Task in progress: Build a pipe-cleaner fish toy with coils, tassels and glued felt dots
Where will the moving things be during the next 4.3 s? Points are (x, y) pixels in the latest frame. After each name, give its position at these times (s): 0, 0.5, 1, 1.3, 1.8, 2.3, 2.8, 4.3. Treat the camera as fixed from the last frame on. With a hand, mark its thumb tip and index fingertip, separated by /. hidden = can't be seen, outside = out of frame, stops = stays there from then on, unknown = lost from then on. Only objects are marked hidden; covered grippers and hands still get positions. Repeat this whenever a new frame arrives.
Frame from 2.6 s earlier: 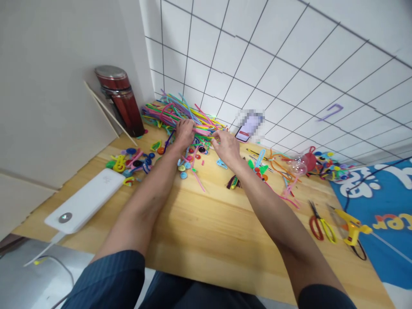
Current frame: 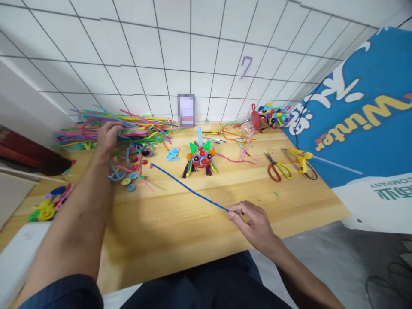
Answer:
dark blue pipe cleaner: (190, 190) (201, 197) (200, 180) hidden hidden hidden hidden hidden
hot pink pipe cleaner: (233, 160) (233, 160) (233, 160) (233, 160) (228, 153) (284, 168) (278, 203) (284, 192)
left hand: (120, 127)/(124, 123) (135, 109)/(139, 114) (189, 178)/(189, 184) (146, 126)/(146, 115) (197, 174)/(198, 171) (246, 184)/(245, 187) (244, 184)/(239, 189) (235, 183)/(232, 189)
right hand: (231, 211)/(229, 216) (239, 216)/(238, 222) (244, 194)/(241, 194) (232, 158)/(230, 159) (231, 153)/(229, 156) (267, 168)/(260, 169) (282, 197)/(274, 195) (321, 185)/(314, 184)

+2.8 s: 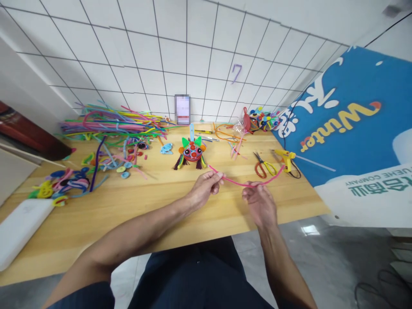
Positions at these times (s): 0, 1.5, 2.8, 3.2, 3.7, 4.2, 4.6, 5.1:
hot pink pipe cleaner: (248, 185) (256, 177) (220, 194) (218, 193) (216, 189) (225, 175) (247, 163) (222, 178)
left hand: (225, 172)/(223, 179) (219, 174)/(217, 179) (227, 180)/(225, 183) (226, 179)/(226, 181) (226, 176)/(223, 180) (232, 185)/(226, 196) (231, 189)/(223, 200) (227, 177)/(224, 185)
right hand: (258, 185)/(253, 185) (294, 177)/(290, 177) (224, 189)/(223, 191) (224, 184)/(223, 188) (225, 180)/(228, 187) (232, 166)/(236, 171) (261, 153)/(262, 161) (227, 194)/(222, 193)

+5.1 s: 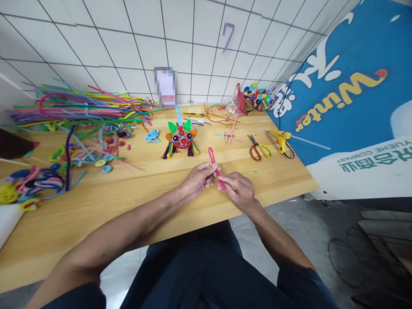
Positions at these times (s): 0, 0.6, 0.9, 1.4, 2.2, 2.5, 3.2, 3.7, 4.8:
hot pink pipe cleaner: (216, 169) (213, 163) (214, 166) (212, 174) (221, 171) (219, 165) (213, 158) (214, 158) (181, 165)
red and yellow scissors: (257, 148) (257, 148) (257, 148) (257, 148) (257, 148) (256, 147) (250, 163) (230, 173) (202, 171)
left hand: (221, 163)/(219, 171) (219, 161)/(217, 168) (217, 160)/(216, 167) (221, 162)/(218, 171) (222, 172)/(216, 178) (222, 165)/(216, 172) (213, 160)/(212, 165) (213, 162)/(214, 165) (175, 150)/(172, 155)
right hand: (223, 181)/(217, 180) (216, 182)/(216, 189) (215, 184)/(218, 192) (214, 191)/(216, 192) (236, 155)/(238, 161) (257, 151)/(260, 147) (255, 159)/(238, 161) (232, 169)/(224, 182) (190, 175)/(197, 170)

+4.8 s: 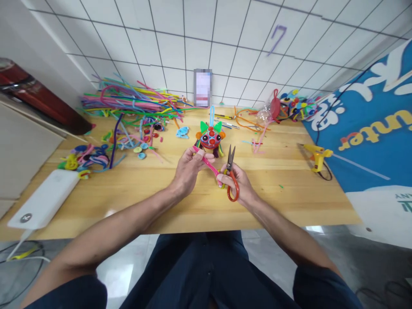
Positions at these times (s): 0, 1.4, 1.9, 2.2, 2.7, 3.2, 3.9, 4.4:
hot pink pipe cleaner: (209, 165) (212, 171) (224, 167) (249, 157) (242, 152) (229, 157) (238, 117) hidden
red and yellow scissors: (230, 175) (254, 189) stops
light pink pipe cleaner: (263, 135) (263, 135) (279, 132) (273, 133) (280, 140) (297, 128) (287, 125) hidden
short light blue pipe cleaner piece: (248, 142) (248, 142) (248, 142) (248, 142) (248, 142) (248, 142) (248, 142) (260, 144)
left hand: (207, 150)/(201, 154) (214, 176)/(207, 179) (225, 175)/(219, 176) (262, 149)/(257, 152) (255, 145)/(249, 150) (235, 166)/(232, 170) (258, 83)/(258, 99) unknown
right hand: (215, 177)/(222, 172) (260, 174)/(257, 169) (289, 127)/(282, 131) (276, 128)/(273, 130) (282, 126)/(284, 131) (291, 119)/(291, 116) (274, 130)/(276, 135) (261, 143)/(265, 147)

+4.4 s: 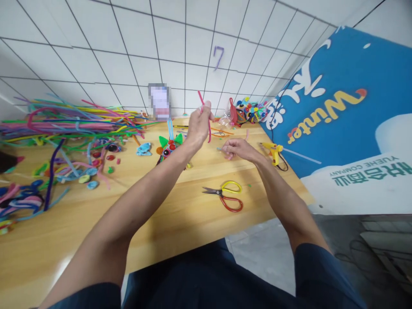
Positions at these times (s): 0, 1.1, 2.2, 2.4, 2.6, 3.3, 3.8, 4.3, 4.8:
hot pink pipe cleaner: hidden (216, 140) (208, 153) (210, 141) (214, 124) (177, 186) (166, 206) (159, 195) (169, 177)
short light blue pipe cleaner piece: (220, 150) hidden hidden (233, 138) (222, 153) stops
right hand: (221, 149)/(226, 151) (303, 121)/(284, 119) (224, 133)/(228, 142) (227, 131)/(234, 134) (237, 132)/(238, 126) (186, 168)/(186, 166) (170, 178)/(174, 176) (170, 175)/(176, 173) (178, 176)/(183, 179)

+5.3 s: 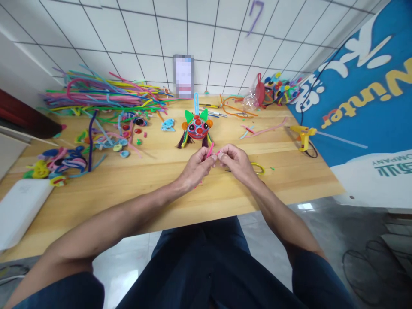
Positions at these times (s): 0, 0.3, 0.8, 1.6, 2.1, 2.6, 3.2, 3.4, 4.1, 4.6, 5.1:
hot pink pipe cleaner: (210, 153) (210, 156) (208, 160) (196, 165) (197, 162) (194, 159) (190, 158) (191, 158) stops
red and yellow scissors: (256, 171) (256, 171) (256, 171) (245, 176) (234, 174) (224, 162) (214, 161) (214, 160) (214, 162) stops
left hand: (218, 156)/(212, 160) (220, 160)/(211, 163) (216, 162)/(207, 167) (205, 154)/(199, 158) (205, 151)/(199, 157) (206, 149)/(200, 155) (207, 151)/(201, 158) (207, 151)/(202, 157) (209, 153)/(203, 158) stops
right hand: (217, 155)/(219, 158) (218, 156)/(219, 158) (219, 161)/(216, 162) (252, 180)/(247, 173) (234, 177)/(228, 164) (221, 170)/(219, 155) (210, 167)/(212, 154) (210, 167)/(213, 154) (211, 166)/(212, 155) (210, 167)/(210, 158) (210, 168)/(209, 159)

